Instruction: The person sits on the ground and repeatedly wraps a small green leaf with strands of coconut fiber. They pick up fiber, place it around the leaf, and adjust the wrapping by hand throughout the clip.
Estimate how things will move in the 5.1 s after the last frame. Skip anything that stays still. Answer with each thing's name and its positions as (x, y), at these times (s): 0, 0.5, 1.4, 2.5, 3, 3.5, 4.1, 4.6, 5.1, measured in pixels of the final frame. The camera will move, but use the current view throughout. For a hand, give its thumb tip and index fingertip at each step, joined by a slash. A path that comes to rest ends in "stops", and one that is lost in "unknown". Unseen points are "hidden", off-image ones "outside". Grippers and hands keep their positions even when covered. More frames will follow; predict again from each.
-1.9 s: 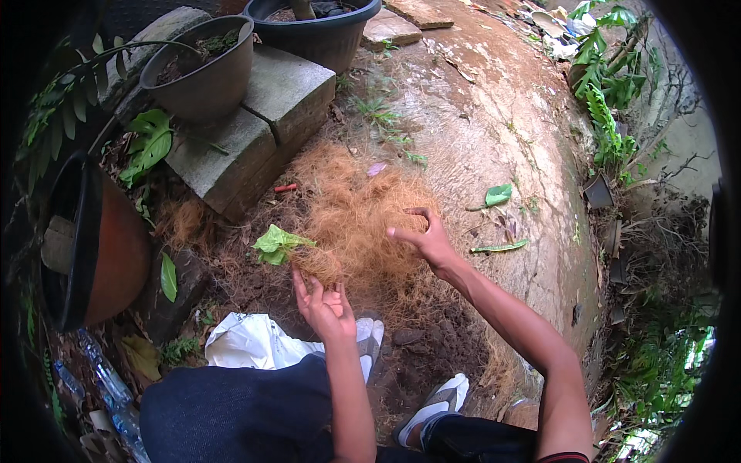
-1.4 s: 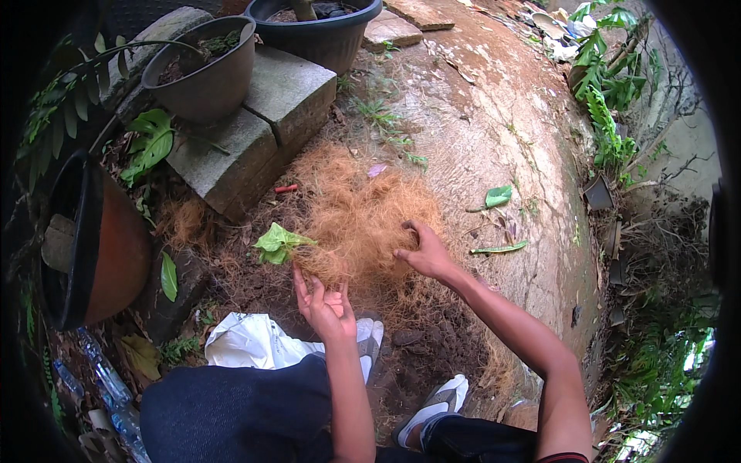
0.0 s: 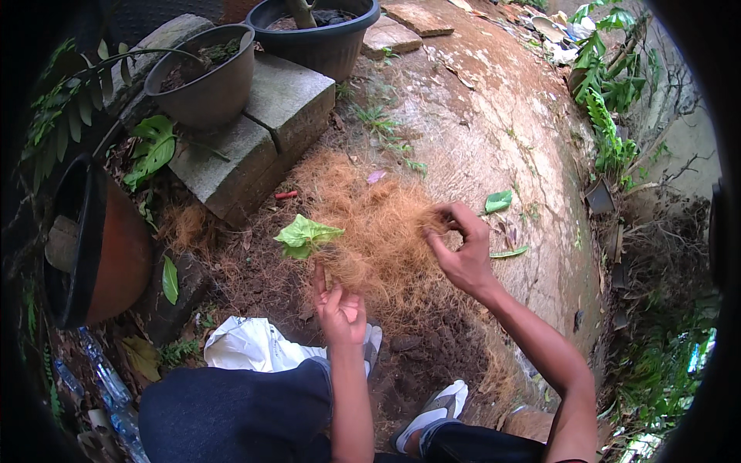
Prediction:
green leafy cutting with coconut fiber ball: (325, 250) (356, 247) (363, 251) (360, 253) (358, 256) (363, 252) (370, 238) (373, 242) (375, 248)
tuft of brown coconut fiber: (428, 222) (383, 269) hidden hidden hidden hidden hidden hidden hidden
left hand: (338, 282)/(318, 259) (362, 282)/(356, 264) (365, 274)/(368, 268) (363, 279)/(365, 274) (360, 279)/(365, 270) (364, 274)/(366, 265) (404, 280)/(387, 252) (394, 280)/(376, 255) (385, 275)/(380, 264)
right hand: (429, 231)/(430, 218) (393, 285)/(381, 263) (387, 280)/(380, 257) (387, 279)/(388, 252) (384, 281)/(382, 256) (387, 270)/(393, 250) (398, 264)/(404, 246) (394, 267)/(402, 248) (395, 275)/(399, 252)

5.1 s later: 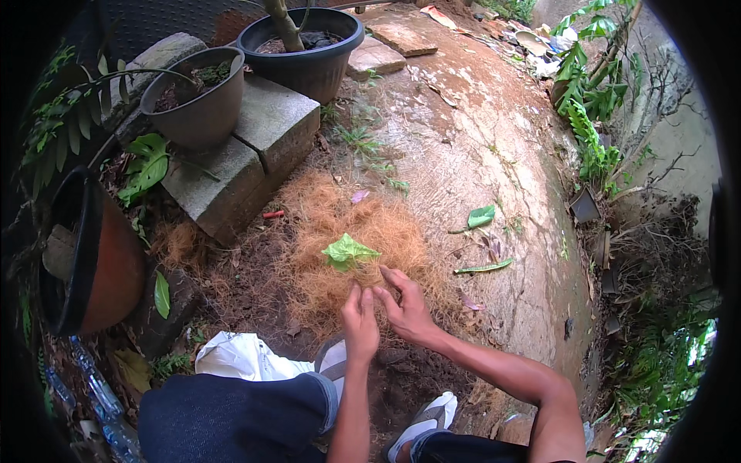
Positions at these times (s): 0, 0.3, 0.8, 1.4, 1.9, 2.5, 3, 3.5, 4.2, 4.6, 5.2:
green leafy cutting with coconut fiber ball: (358, 264) (352, 270) (353, 274) (355, 276) (347, 270) (358, 274) (357, 274) (339, 279) (336, 289) stops
left hand: (368, 290)/(364, 280) (363, 293)/(361, 284) (366, 297)/(361, 299) (368, 295)/(360, 289) (374, 298)/(355, 283) (385, 297)/(364, 280) (378, 298)/(358, 283) (364, 293)/(349, 287) (361, 292)/(361, 301) (365, 292)/(359, 294) (359, 287)/(355, 287)
right hand: (377, 289)/(381, 268) (376, 291)/(378, 268) (378, 293)/(378, 274) (407, 273)/(395, 269) (367, 338)/(352, 296) (387, 305)/(384, 263) (399, 273)/(379, 272) (403, 266)/(395, 240) (369, 340)/(376, 278) (383, 303)/(386, 269) (400, 270)/(378, 271)

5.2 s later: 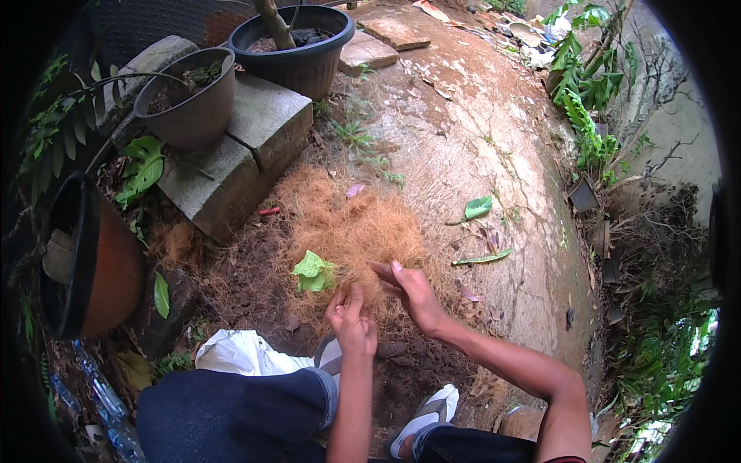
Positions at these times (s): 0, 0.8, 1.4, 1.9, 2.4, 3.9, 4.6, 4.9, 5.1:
green leafy cutting with coconut fiber ball: (333, 279) (340, 283) (338, 286) (332, 281) (326, 285) (335, 278) (344, 274) (348, 274) (351, 273)
left hand: (354, 281)/(350, 281) (369, 288)/(357, 280) (368, 286)/(359, 279) (355, 286)/(347, 279) (354, 285)/(348, 292) (363, 292)/(356, 285) (372, 289)/(368, 281) (375, 290)/(367, 289) (377, 289)/(365, 280)
right hand: (394, 262)/(373, 264) (389, 262)/(376, 282) (394, 256)/(386, 270) (400, 261)/(385, 277) (369, 328)/(370, 278) (385, 314)/(367, 285) (381, 309)/(366, 265) (384, 291)/(373, 257) (395, 273)/(378, 263)

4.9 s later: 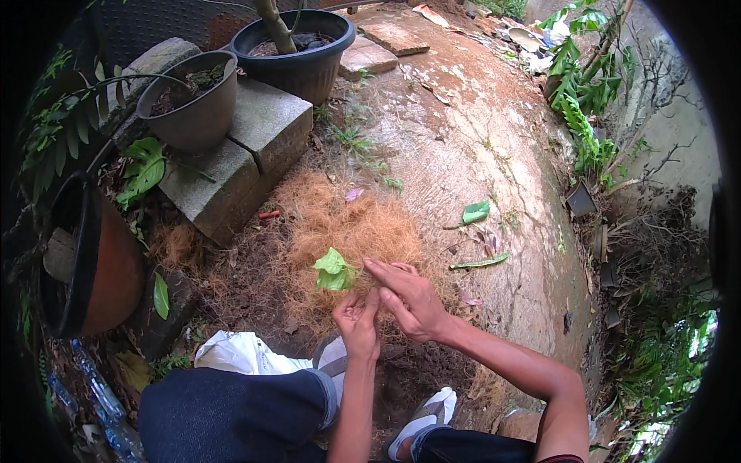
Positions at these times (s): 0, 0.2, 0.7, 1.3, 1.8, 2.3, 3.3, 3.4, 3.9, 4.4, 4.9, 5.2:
green leafy cutting with coconut fiber ball: (347, 277) (350, 275) (356, 280) (261, 298) (277, 304) (281, 303) (276, 309) stops
left hand: (374, 293)/(366, 291) (375, 292)/(364, 282) (379, 296)/(372, 284) (282, 298)/(279, 297) (293, 303)/(295, 311) (293, 300)/(296, 319) (289, 305)/(292, 331) (287, 306)/(291, 333) (281, 305)/(288, 315) (285, 303)/(290, 329) stops
right hand: (383, 293)/(372, 260) (393, 276)/(377, 265) (397, 257)/(378, 262) (354, 252)/(347, 236) (338, 295)/(334, 279) (365, 208)/(369, 209) (360, 288)/(349, 274) (361, 286)/(351, 272) (338, 312)/(322, 297) (330, 303)/(316, 284) (341, 271)/(325, 255) (333, 307)/(314, 289)

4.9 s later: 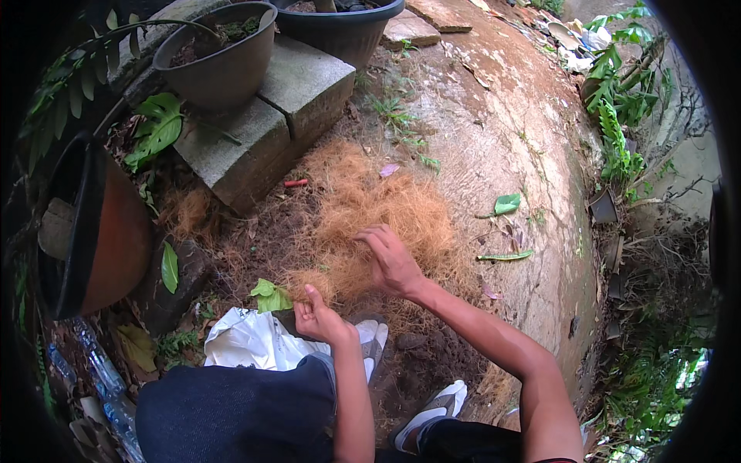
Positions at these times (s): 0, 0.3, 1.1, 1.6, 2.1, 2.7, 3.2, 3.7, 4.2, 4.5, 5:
green leafy cutting with coconut fiber ball: (293, 291) (292, 291) (292, 292) (291, 291) (323, 267) (372, 257) (383, 259) (376, 259) (370, 260) (370, 257) (377, 261)
tuft of brown coconut fiber: hidden hidden hidden (374, 251) (436, 214) (401, 272) (399, 273) hidden hidden hidden hidden
left hand: (307, 285)/(311, 317) (306, 285)/(310, 315) (307, 285)/(309, 316) (307, 286)/(308, 318) (341, 273)/(337, 283) (388, 287)/(383, 276) (397, 288)/(391, 272) (379, 276)/(374, 276) (370, 272)/(382, 274) (386, 282)/(385, 280) (383, 279)/(397, 287)
right hand: (374, 254)/(359, 236) (358, 290)/(340, 270) (359, 286)/(336, 269) (379, 259)/(374, 241) (435, 221)/(444, 202) (412, 283)/(401, 269) (413, 282)/(406, 269) (407, 288)/(397, 276) (427, 269)/(423, 252) (384, 337)/(370, 289) (404, 293)/(403, 246)

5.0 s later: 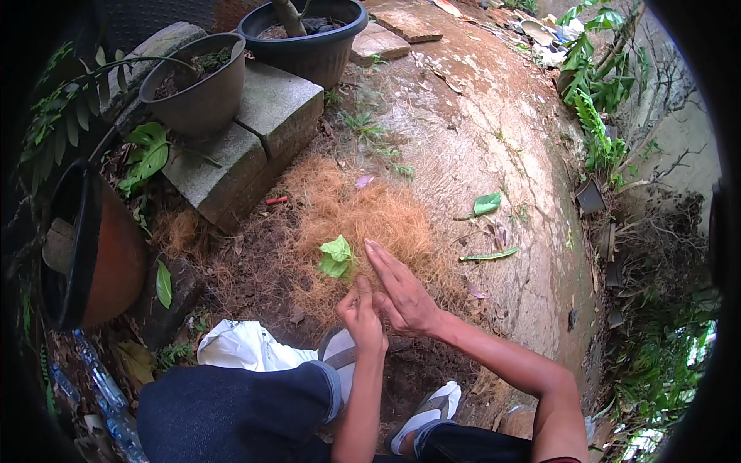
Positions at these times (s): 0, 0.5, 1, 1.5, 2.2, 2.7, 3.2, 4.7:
left hand: (358, 282)/(373, 290) (343, 278)/(355, 288) (348, 278)/(358, 292) (343, 281)/(352, 280) (351, 283)/(363, 281) (344, 281)/(354, 283) (341, 276)/(349, 279) (358, 278)/(362, 276)
right hand: (376, 293)/(371, 248) (366, 274)/(352, 250) (374, 275)/(359, 250) (419, 224)/(407, 207) (390, 252)/(385, 245) (418, 235)/(414, 228) (369, 261)/(370, 252) (380, 285)/(367, 266)

